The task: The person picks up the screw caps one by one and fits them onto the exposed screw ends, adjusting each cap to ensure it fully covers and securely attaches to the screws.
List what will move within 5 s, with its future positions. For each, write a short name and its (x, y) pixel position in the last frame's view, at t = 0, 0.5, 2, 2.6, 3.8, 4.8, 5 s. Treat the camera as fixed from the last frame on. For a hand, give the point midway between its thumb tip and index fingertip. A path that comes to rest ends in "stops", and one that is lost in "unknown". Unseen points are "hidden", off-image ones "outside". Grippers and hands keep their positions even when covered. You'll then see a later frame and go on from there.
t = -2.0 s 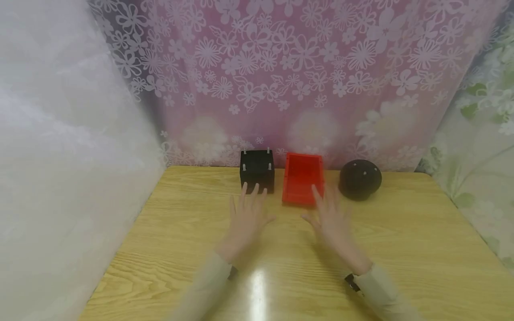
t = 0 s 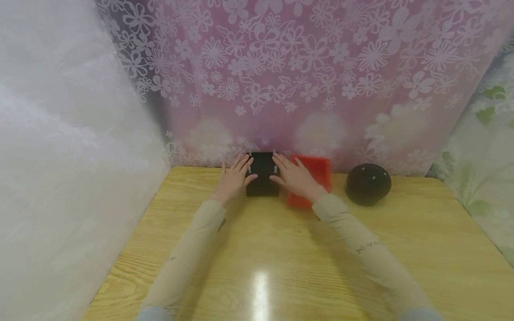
black box with four screws: (263, 174) (262, 174) (262, 181) (262, 184) (264, 191) (265, 197) (265, 198)
left hand: (261, 167) (260, 167) (260, 173) (260, 177) (261, 183) (262, 190) (262, 192)
right hand: (277, 168) (278, 168) (278, 175) (278, 178) (280, 184) (282, 192) (282, 193)

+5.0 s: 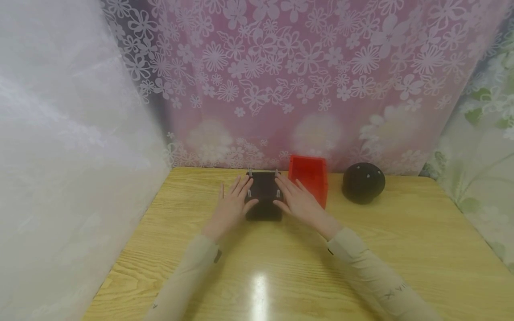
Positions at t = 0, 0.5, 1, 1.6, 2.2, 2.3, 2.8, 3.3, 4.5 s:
black box with four screws: (263, 195) (265, 198) (266, 201) (268, 204) (269, 208) (269, 209) (270, 212) (271, 215) (285, 220)

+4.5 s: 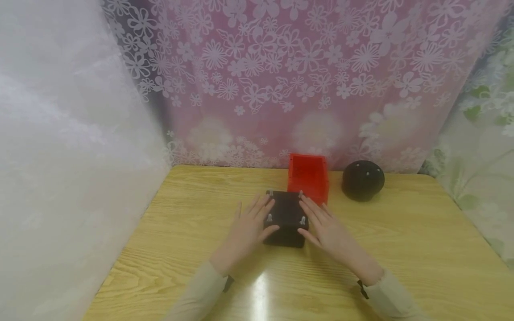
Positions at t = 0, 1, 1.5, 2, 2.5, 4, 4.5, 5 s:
black box with four screws: (285, 218) (297, 217) stops
left hand: (282, 213) (294, 212) unknown
right hand: (304, 215) (317, 216) (317, 215) (317, 220) (319, 220) (307, 169) unknown

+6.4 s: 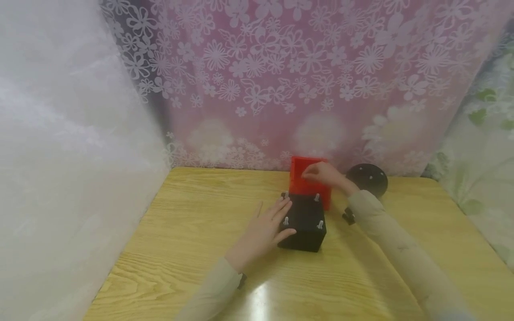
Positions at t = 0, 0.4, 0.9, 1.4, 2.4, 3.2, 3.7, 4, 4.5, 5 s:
small red screw cap: (302, 178) (303, 179) (304, 179) (297, 178) (286, 187) (283, 193) stops
right hand: (308, 177) (310, 177) (310, 176) (303, 175) (292, 184) (289, 189) (288, 191) (290, 185) (309, 169) (318, 159)

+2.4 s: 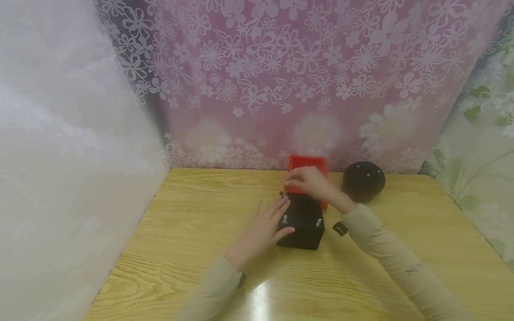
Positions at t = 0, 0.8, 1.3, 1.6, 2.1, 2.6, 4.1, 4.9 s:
right hand: (290, 183) (287, 188) (286, 190) (288, 184) (307, 168) (316, 157) (303, 173) (304, 174)

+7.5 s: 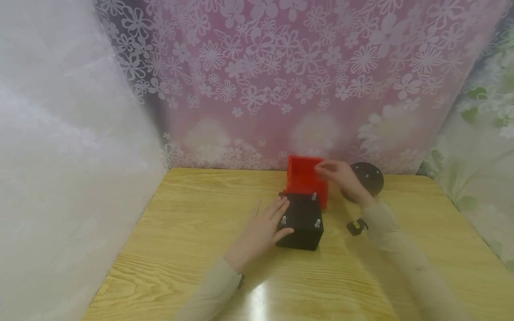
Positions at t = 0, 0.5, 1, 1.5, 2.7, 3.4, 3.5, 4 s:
small red screw cap: (316, 170) (321, 178) (326, 180) (324, 183) (316, 188) (314, 190) stops
right hand: (320, 169) (326, 175) (330, 180) (328, 182) (323, 186) (320, 188) stops

